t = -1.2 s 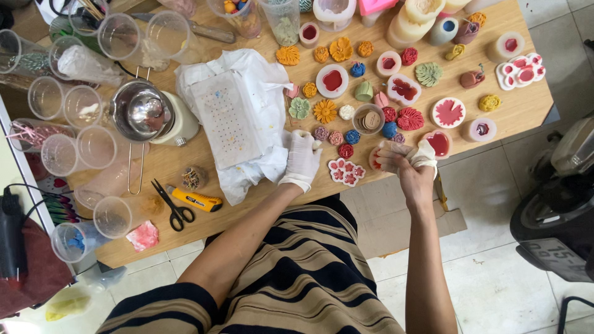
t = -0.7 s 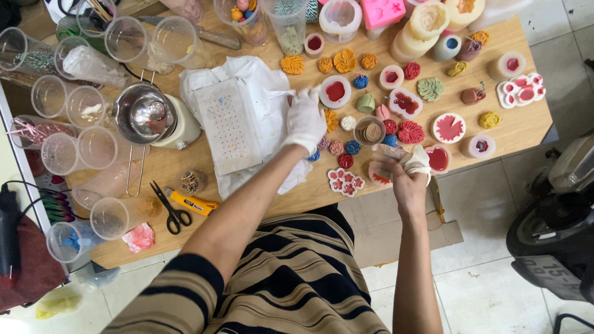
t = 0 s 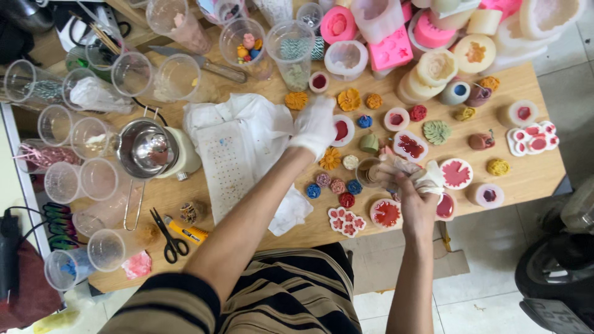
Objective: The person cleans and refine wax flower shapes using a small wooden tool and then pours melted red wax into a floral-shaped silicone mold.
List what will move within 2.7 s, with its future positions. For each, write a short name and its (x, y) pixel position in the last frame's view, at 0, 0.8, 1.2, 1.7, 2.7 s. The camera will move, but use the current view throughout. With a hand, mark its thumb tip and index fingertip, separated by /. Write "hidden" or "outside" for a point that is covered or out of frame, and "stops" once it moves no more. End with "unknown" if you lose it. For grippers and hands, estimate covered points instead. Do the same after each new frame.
orange wax flower: (296, 100) (296, 100) (300, 102) (295, 149) (188, 215)
left hand: (329, 119)/(331, 111) (308, 109)/(286, 82) (310, 108)/(290, 95) (283, 146)/(308, 129) (175, 245)/(175, 239)
right hand: (398, 173)/(396, 168) (385, 177)/(378, 167) (390, 165)/(389, 159) (380, 182)/(376, 169) (217, 232)/(210, 221)

